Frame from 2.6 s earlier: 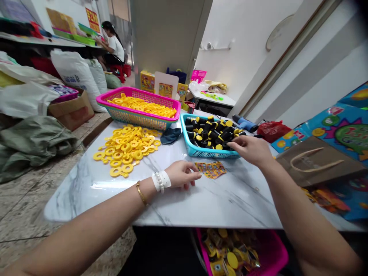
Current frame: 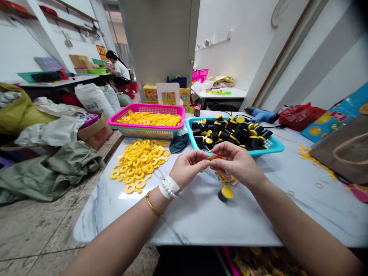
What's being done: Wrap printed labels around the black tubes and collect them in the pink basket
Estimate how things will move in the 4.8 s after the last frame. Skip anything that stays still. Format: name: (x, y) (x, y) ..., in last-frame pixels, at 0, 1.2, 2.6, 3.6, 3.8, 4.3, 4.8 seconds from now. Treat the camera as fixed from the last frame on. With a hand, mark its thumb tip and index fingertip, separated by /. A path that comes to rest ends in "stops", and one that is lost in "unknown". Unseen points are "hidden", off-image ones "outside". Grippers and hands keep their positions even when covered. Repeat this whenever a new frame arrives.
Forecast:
black tube with yellow cap: (226, 193) (226, 193) (217, 161) (216, 156) (214, 159) (214, 164) (219, 160)
printed yellow label sleeve: (213, 157) (212, 160) (203, 155) (203, 157) (202, 159) (202, 161) (211, 157)
left hand: (213, 161)/(209, 159) (204, 153)/(205, 161) (201, 154)/(200, 155) (200, 154)/(200, 156) (200, 155)/(200, 157) (198, 157)/(199, 159) (208, 153)/(204, 153)
right hand: (211, 161)/(214, 152) (216, 155)/(213, 163) (217, 166)/(213, 155) (217, 160)/(218, 152) (215, 165)/(216, 156) (215, 170)/(216, 163) (217, 167)/(221, 156)

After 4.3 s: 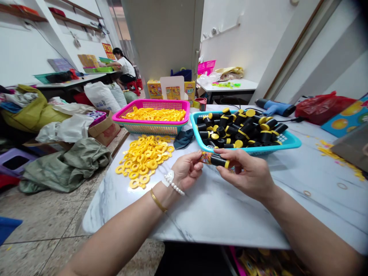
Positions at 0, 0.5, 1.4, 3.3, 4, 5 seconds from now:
black tube with yellow cap: (219, 161) (225, 156) (211, 158) hidden hidden hidden
printed yellow label sleeve: (206, 158) (216, 153) (206, 156) hidden hidden hidden
left hand: (202, 154)/(203, 155) (212, 149)/(209, 149) (217, 160)/(214, 157) (233, 180)/(224, 182) (221, 174)/(219, 173) (208, 154)/(203, 154)
right hand: (220, 167)/(222, 160) (222, 164)/(227, 153) (219, 165)/(219, 157) outside (253, 105)/(258, 112) (222, 128)/(216, 119)

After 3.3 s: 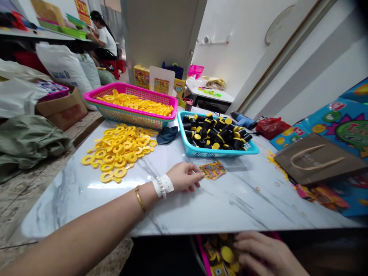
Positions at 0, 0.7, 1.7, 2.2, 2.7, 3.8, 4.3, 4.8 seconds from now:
black tube with yellow cap: hidden hidden hidden hidden hidden (216, 187) (216, 191) (218, 195)
printed yellow label sleeve: hidden hidden hidden hidden hidden hidden (200, 171) (174, 264)
left hand: (211, 176)/(202, 179) (200, 171)/(198, 170) (191, 152)/(186, 151) (189, 151)/(184, 147) (190, 150)/(185, 148) (207, 169)/(201, 164) (197, 174)/(194, 176) outside/(172, 252)
right hand: (245, 256)/(239, 255) (232, 114)/(234, 122) (206, 129)/(201, 121) (202, 114)/(200, 115) (203, 128)/(200, 127) (222, 186)/(215, 181) (223, 198)/(220, 179) outside/(170, 269)

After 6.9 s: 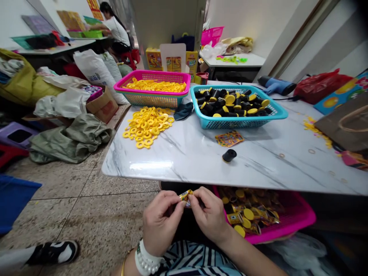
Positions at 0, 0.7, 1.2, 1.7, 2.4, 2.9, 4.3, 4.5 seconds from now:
black tube with yellow cap: (229, 156) (230, 155) (210, 179) (210, 183) (202, 194) (201, 202) (187, 203) (184, 201)
printed yellow label sleeve: (186, 196) (188, 188) (193, 175) (195, 179) (192, 191) (195, 201) (183, 202) (181, 200)
left hand: (180, 202)/(184, 202) (186, 189)/(182, 194) (194, 172)/(189, 175) (195, 174)/(193, 179) (201, 199)/(198, 189) (203, 203)/(203, 198) (182, 191)/(188, 204) (181, 189)/(183, 202)
right hand: (193, 197)/(192, 204) (227, 160)/(231, 149) (209, 187)/(205, 159) (208, 191)/(199, 170) (202, 203)/(199, 184) (206, 211)/(205, 198) (189, 200)/(189, 200) (185, 202)/(185, 197)

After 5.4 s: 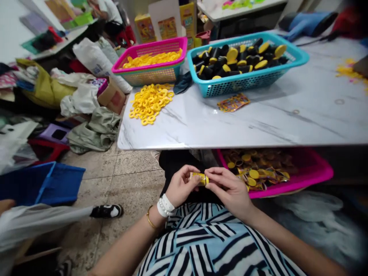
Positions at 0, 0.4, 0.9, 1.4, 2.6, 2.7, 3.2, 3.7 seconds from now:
black tube with yellow cap: (201, 179) (211, 171) (202, 177) (202, 176) (192, 169) (192, 169) (197, 165) (200, 172)
printed yellow label sleeve: (199, 179) (209, 171) (200, 176) (201, 176) (190, 168) (190, 168) (196, 164) (198, 170)
left hand: (202, 178)/(201, 172) (218, 179)/(214, 164) (203, 178)/(202, 173) (203, 168)/(199, 179) (193, 169)/(193, 168) (195, 172)/(193, 169) (196, 165)/(197, 160) (199, 161)/(197, 172)
right hand: (208, 184)/(204, 173) (215, 175)/(211, 167) (208, 180)/(205, 170) (208, 182)/(204, 171) (198, 174)/(195, 164) (197, 173)/(195, 164) (202, 166)/(202, 165) (204, 170)/(204, 168)

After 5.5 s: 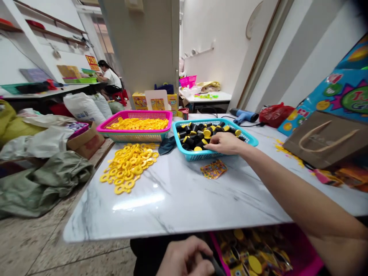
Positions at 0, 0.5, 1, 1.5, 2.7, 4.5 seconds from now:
black tube with yellow cap: hidden (227, 176) (225, 181) (222, 190) hidden hidden
printed yellow label sleeve: hidden hidden hidden (192, 231) outside outside
left hand: (209, 262)/(209, 256) (206, 170)/(202, 170) (208, 168)/(206, 167) (190, 224)/(190, 229) outside outside
right hand: (206, 147)/(212, 148) (222, 177)/(222, 170) (222, 185)/(217, 171) (217, 235)/(212, 209) outside unknown

